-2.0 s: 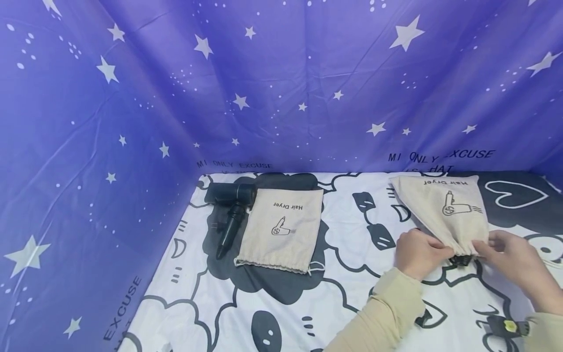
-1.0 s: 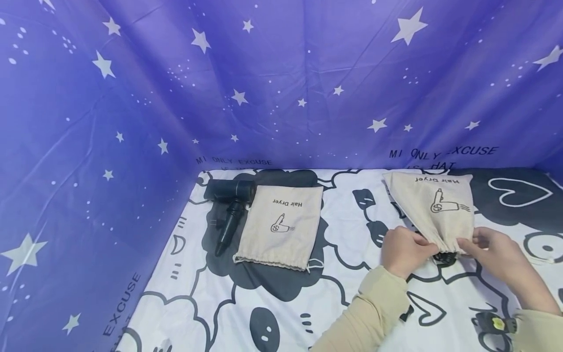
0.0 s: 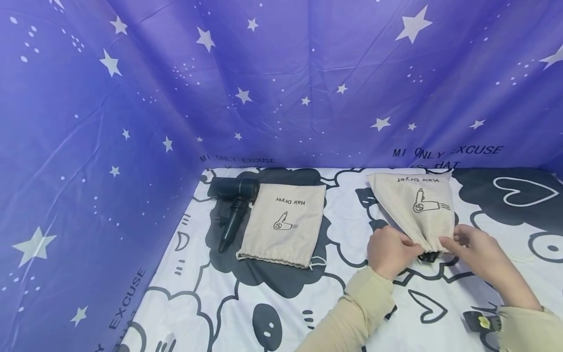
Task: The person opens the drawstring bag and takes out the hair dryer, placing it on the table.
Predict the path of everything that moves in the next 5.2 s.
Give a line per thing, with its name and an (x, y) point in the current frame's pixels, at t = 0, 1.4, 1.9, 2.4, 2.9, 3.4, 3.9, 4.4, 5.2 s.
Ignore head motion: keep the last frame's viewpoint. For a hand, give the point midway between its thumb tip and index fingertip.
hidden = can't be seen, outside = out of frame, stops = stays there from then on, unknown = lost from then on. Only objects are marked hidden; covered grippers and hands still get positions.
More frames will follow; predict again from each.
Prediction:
beige drawstring hair dryer bag: (417, 207) (380, 206) (371, 207) stops
left hand: (428, 250) (385, 243) (373, 245) (370, 253) (370, 246) (362, 248) (364, 249) (355, 245) (351, 243)
right hand: (453, 239) (411, 236) (399, 238) (396, 252) (400, 248) (405, 251) (399, 248) (406, 247) (410, 248)

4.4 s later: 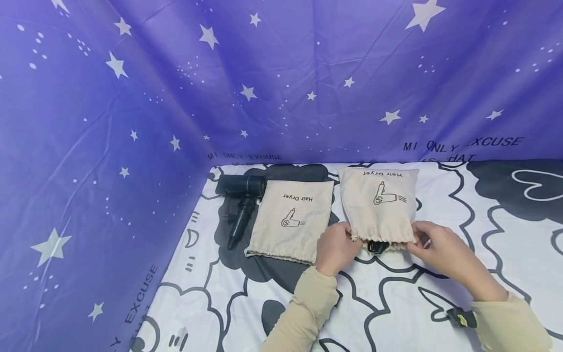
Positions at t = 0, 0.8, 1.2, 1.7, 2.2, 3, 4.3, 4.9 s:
left hand: (363, 243) (359, 241) (354, 240) (357, 235) (351, 232) (351, 234) (354, 226) (336, 191)
right hand: (417, 245) (421, 246) (430, 246) (433, 246) (438, 246) (440, 249) stops

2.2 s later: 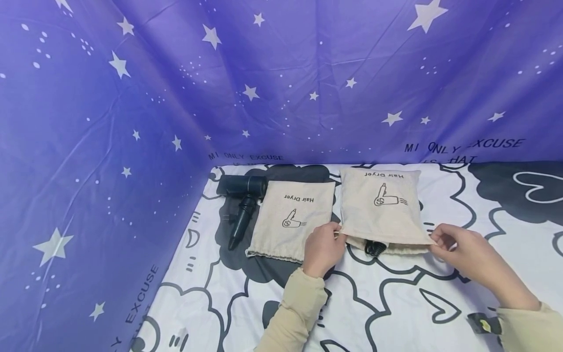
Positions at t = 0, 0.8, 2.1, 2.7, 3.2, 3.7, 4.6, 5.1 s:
beige drawstring hair dryer bag: (383, 207) (383, 209) (383, 209) (383, 211) (382, 210) (383, 211) (385, 217) (386, 219)
left hand: (353, 233) (352, 235) (355, 227) (338, 192) (346, 190) (351, 190) (346, 202) (338, 187)
right hand: (440, 247) (441, 250) (435, 252) (438, 253) (433, 250) (434, 250) (451, 238) (444, 235)

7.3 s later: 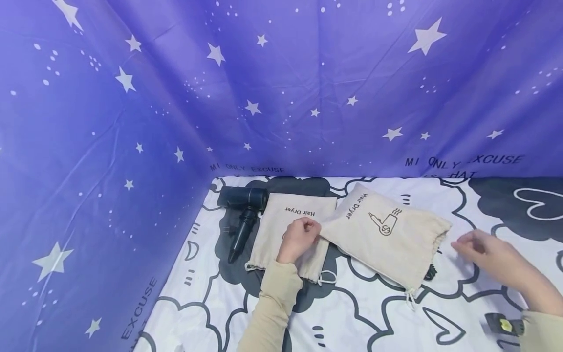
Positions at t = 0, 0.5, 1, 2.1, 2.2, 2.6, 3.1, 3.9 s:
left hand: (327, 228) (329, 232) (327, 230) (335, 223) (334, 223) (334, 224) (341, 217) (342, 215)
right hand: (461, 243) (438, 270) (443, 270) (446, 259) (452, 260) (457, 260) (448, 253) (467, 255)

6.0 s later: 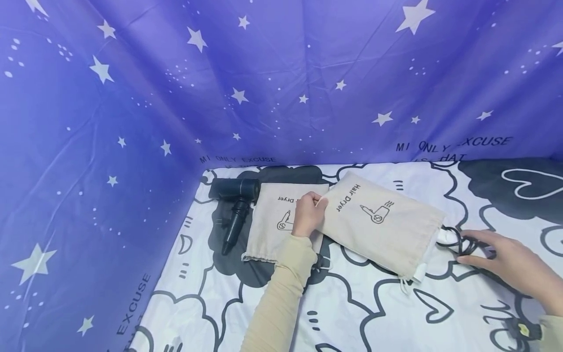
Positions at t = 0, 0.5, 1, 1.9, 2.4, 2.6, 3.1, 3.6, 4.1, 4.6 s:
beige drawstring hair dryer bag: (380, 223) (381, 223) (384, 224) (384, 225) (386, 225) (385, 226) (375, 224) (374, 223) (372, 222) (369, 224)
white hair dryer with black cord: (437, 242) (435, 247) (437, 248) (439, 250) (441, 252) (442, 252) (453, 252) (453, 251) (454, 244) (454, 219)
left hand: (333, 201) (333, 202) (334, 203) (334, 205) (336, 205) (335, 205) (332, 199) (388, 225) (415, 272) (402, 284)
right hand: (469, 246) (475, 248) (479, 250) (486, 253) (490, 254) (492, 256) (515, 265) (498, 253) (493, 250) (491, 231)

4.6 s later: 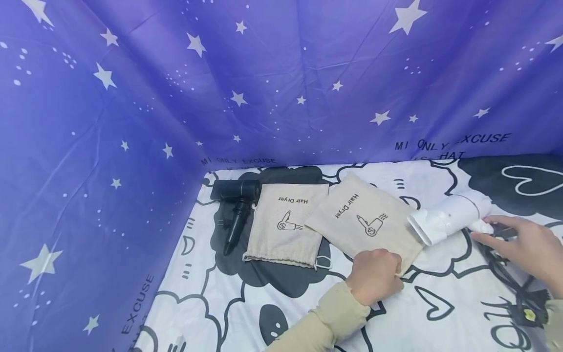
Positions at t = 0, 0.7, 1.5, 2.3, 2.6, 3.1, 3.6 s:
beige drawstring hair dryer bag: (368, 223) (372, 237) (372, 237) (374, 237) (372, 224) (370, 227) hidden
white hair dryer with black cord: (453, 216) (454, 192) (449, 193) stops
left hand: (402, 281) (373, 292) (333, 247) (337, 234) (336, 219) (334, 214) unknown
right hand: (490, 228) (485, 209) (435, 233) (432, 244) (433, 247) (425, 258) unknown

